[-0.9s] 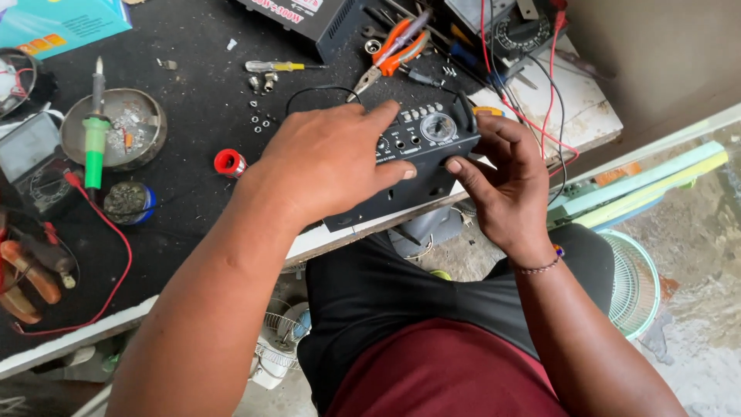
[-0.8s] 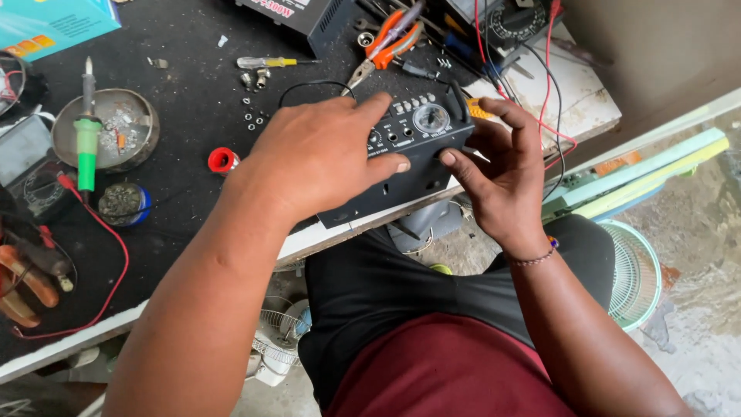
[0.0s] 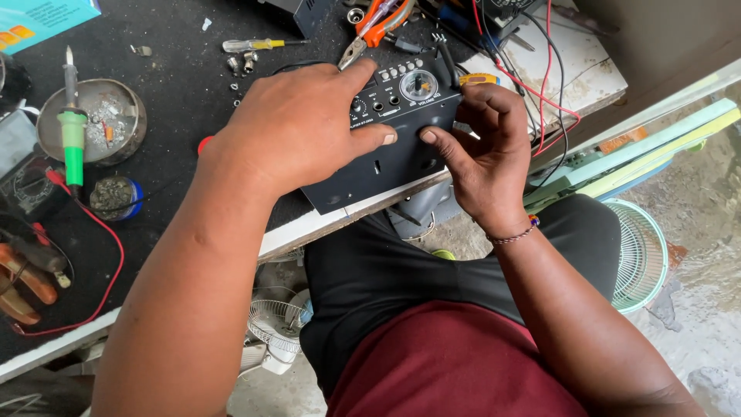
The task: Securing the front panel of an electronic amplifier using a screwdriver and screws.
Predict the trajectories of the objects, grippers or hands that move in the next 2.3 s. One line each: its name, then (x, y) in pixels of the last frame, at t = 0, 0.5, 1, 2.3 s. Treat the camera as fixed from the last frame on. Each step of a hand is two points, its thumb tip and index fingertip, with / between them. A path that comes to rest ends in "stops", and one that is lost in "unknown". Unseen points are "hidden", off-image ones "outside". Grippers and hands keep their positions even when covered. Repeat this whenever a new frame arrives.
left hand: (386, 133)/(364, 77) (387, 138)/(358, 93) (392, 139)/(360, 95) (291, 179)/(253, 127)
right hand: (425, 136)/(470, 99) (449, 123)/(473, 101) (454, 118)/(475, 106) (454, 119)/(484, 117)

